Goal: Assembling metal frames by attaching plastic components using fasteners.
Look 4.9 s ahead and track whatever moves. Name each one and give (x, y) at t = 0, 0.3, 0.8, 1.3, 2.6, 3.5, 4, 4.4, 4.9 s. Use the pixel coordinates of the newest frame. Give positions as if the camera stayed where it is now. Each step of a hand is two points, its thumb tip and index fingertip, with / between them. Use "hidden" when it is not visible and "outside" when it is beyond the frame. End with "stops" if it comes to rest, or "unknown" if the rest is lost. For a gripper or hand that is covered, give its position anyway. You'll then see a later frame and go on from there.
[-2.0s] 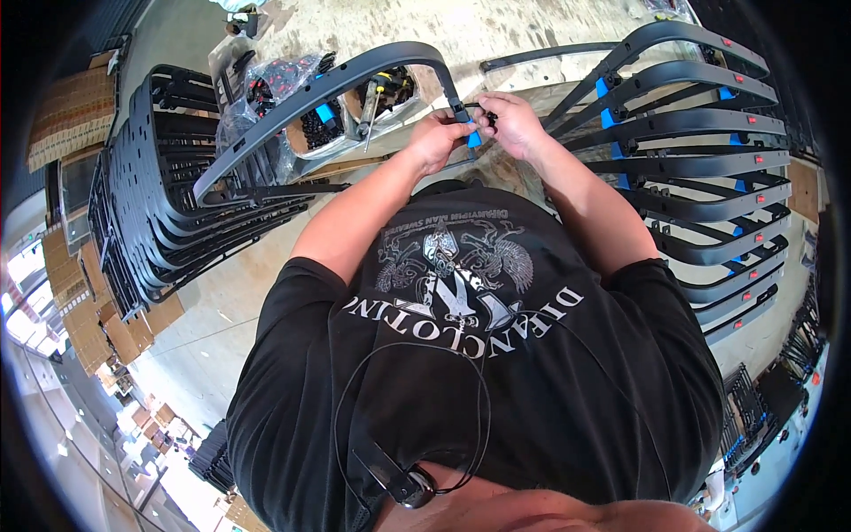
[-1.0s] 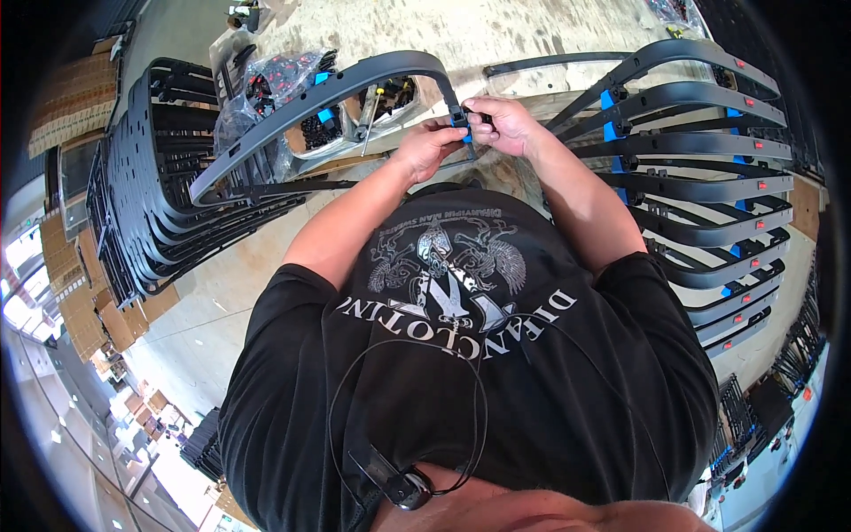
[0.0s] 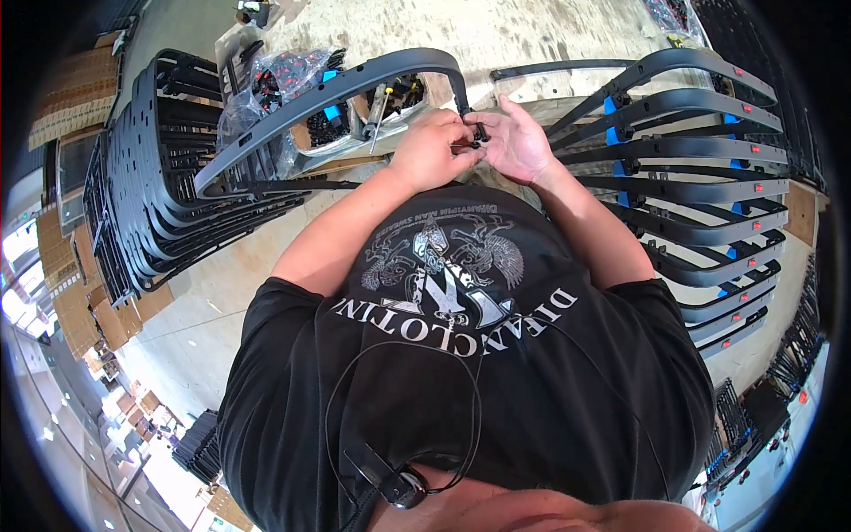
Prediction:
left hand: (475, 158)/(469, 142) (469, 140)/(463, 133) (448, 112)/(452, 116) (447, 117)/(454, 121) (457, 116)/(457, 120) (453, 109)/(452, 129) (455, 109)/(455, 126) (451, 108)/(453, 120) (456, 120)/(452, 124)
right hand: (504, 98)/(463, 121) (489, 107)/(468, 122) (468, 117)/(476, 113) stops

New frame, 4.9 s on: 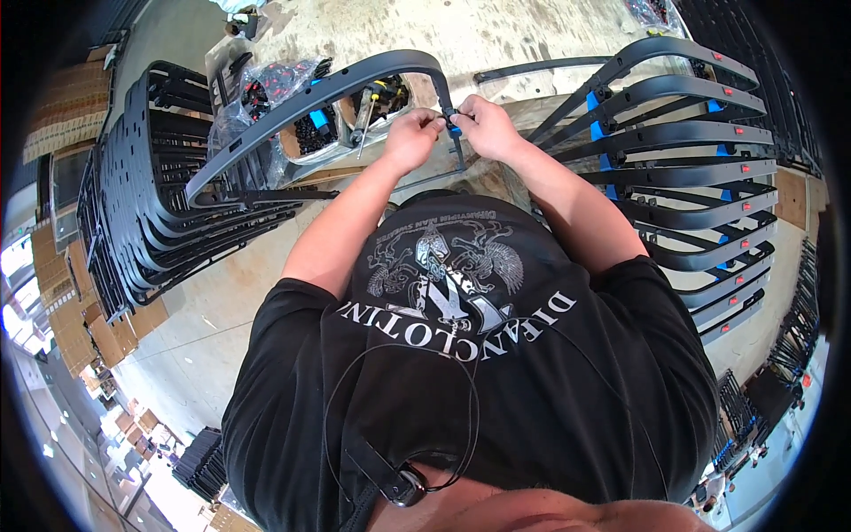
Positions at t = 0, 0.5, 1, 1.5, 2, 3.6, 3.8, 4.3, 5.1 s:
blue and black plastic bracket: hidden hidden hidden hidden hidden (264, 224) (276, 223) (285, 210) (270, 205)
left hand: (441, 122)/(438, 127) (429, 111)/(434, 127) (442, 110)/(446, 129) (371, 111)/(364, 114) (321, 123)/(305, 124) (266, 243)/(266, 234) (259, 238)/(260, 231) (253, 202)/(257, 205) (250, 196)/(255, 204)
right hand: (453, 118)/(463, 119) (454, 118)/(464, 118) (455, 119)/(464, 117) (472, 122)/(475, 128) (472, 184)/(479, 190) (267, 209)/(260, 221) (271, 212)/(274, 218) (274, 218)/(284, 206) (272, 217)/(279, 200)

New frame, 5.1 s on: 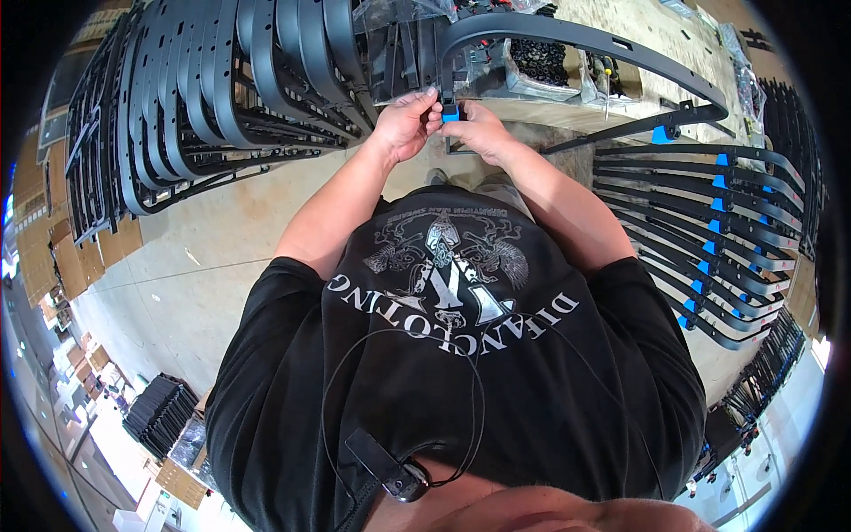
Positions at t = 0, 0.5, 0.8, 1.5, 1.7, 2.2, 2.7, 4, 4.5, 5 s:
yellow and black T-handle hex key: (608, 74) (608, 74) (608, 74) (608, 74) (608, 74) (608, 74) (608, 74) hidden (604, 87) (547, 104)
metal ratchet wrench: (590, 78) (590, 78) (590, 78) (590, 78) (590, 78) (590, 78) (590, 78) hidden (625, 137) (565, 136)
left hand: (430, 90)/(434, 103) (433, 115)/(430, 99) (457, 141)/(460, 123) (455, 132)/(454, 121) (453, 130)/(448, 122) (442, 103)/(429, 110) (442, 105)/(430, 113) (430, 106)/(418, 112) (466, 147)/(450, 149) (533, 122)/(529, 118)
right hand: (439, 129)/(440, 113) (448, 125)/(450, 117) (493, 95)/(462, 112) (464, 125)/(456, 123) (461, 118)/(451, 118) (455, 103)/(453, 97) (457, 87)/(455, 97) (588, 70)/(599, 72) (610, 106)/(601, 92) (552, 138)/(543, 135)

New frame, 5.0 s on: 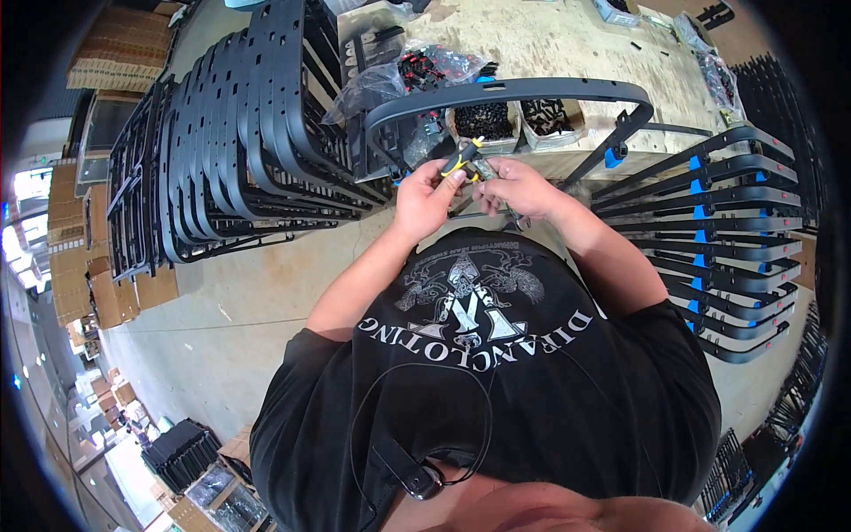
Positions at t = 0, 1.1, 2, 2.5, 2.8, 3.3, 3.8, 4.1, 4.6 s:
yellow and black T-handle hex key: (464, 158) (367, 178) (369, 179) (375, 176) stops
metal ratchet wrench: (491, 182) (486, 237) (411, 211) (419, 182) (424, 182) (414, 211) (418, 209) (420, 204) (438, 184)
left hand: (459, 176)/(460, 173) (380, 172)/(374, 167) (382, 168)/(381, 170) (390, 167)/(387, 171) (392, 167)/(389, 169) (385, 168)/(382, 172) (389, 169)/(386, 172) (388, 172)/(384, 174) (397, 167)/(393, 171)
right hand: (481, 187)/(476, 186) (477, 233)/(481, 237) (400, 192)/(406, 200) (415, 199)/(423, 198) (422, 196)/(432, 189) (405, 197)/(410, 203) (408, 196)/(409, 201) (410, 190)/(412, 200) (428, 202)/(433, 204)

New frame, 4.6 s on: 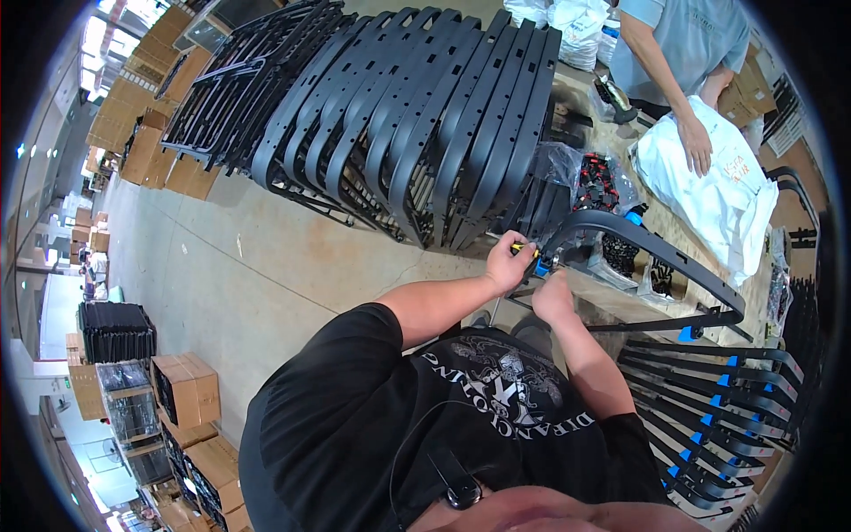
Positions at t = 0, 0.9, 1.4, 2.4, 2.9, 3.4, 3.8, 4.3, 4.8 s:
yellow and black T-handle hex key: (523, 249) (516, 247) (515, 246) (510, 244) (544, 295) (662, 336) (681, 345) (696, 327) (694, 323)
metal ratchet wrench: (555, 282) (543, 282) (534, 288) (568, 294) (592, 337) (649, 328) (655, 330) (665, 337) (673, 344)
left hand: (533, 248)/(526, 248) (527, 245)/(521, 245) (525, 243)/(520, 242) (525, 256)/(516, 255) (537, 310)/(534, 301) (649, 348)/(647, 344) (668, 326)/(663, 323) (681, 328)/(677, 320) (689, 335)/(681, 323)
right hand: (534, 290)/(536, 294) (536, 285)/(544, 282) (522, 291)/(538, 283) (551, 301)/(556, 294) (585, 343)/(594, 333) (662, 334)/(649, 327) (683, 345)/(676, 338) (703, 324)/(696, 322) (702, 319)/(693, 319)

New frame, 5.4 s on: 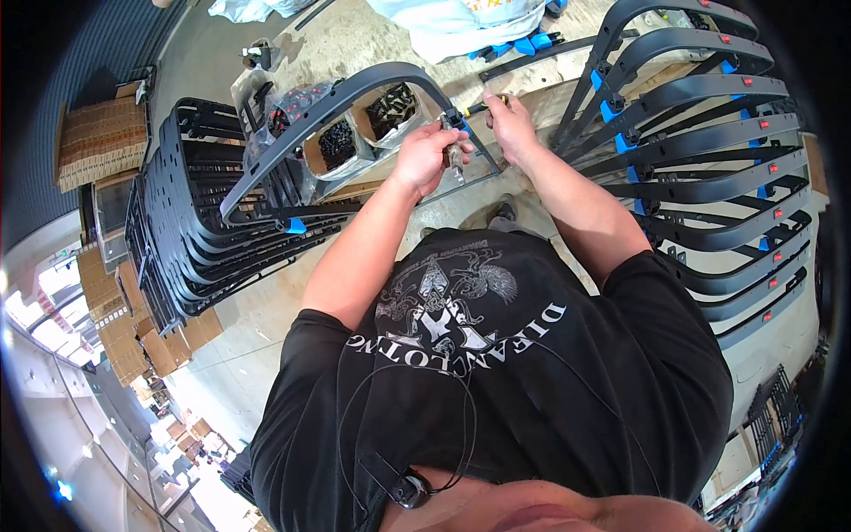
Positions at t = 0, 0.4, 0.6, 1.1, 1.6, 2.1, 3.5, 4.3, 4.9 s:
yellow and black T-handle hex key: (487, 105) (484, 106) (490, 106) (489, 105) (486, 103) (493, 105) (489, 105) (528, 94) (354, 134)
metal ratchet wrench: (453, 154) (465, 163) (470, 165) (453, 141) (462, 163) (468, 154) (473, 168) (348, 174) (350, 155)
left hand: (454, 131)/(464, 132) (463, 151)/(459, 147) (471, 142)/(463, 147) (455, 116)/(467, 127) (478, 154)/(477, 158) (474, 136)/(478, 141) (477, 150)/(455, 146) (348, 155)/(343, 150) (350, 236)/(348, 226)
right hand: (484, 96)/(483, 104) (480, 99)/(490, 120) (486, 90)/(494, 111) (487, 96)/(493, 112) (480, 97)/(489, 115) (477, 101)/(492, 107) (491, 148)/(505, 146) (503, 100)/(528, 85) (344, 151)/(358, 128)

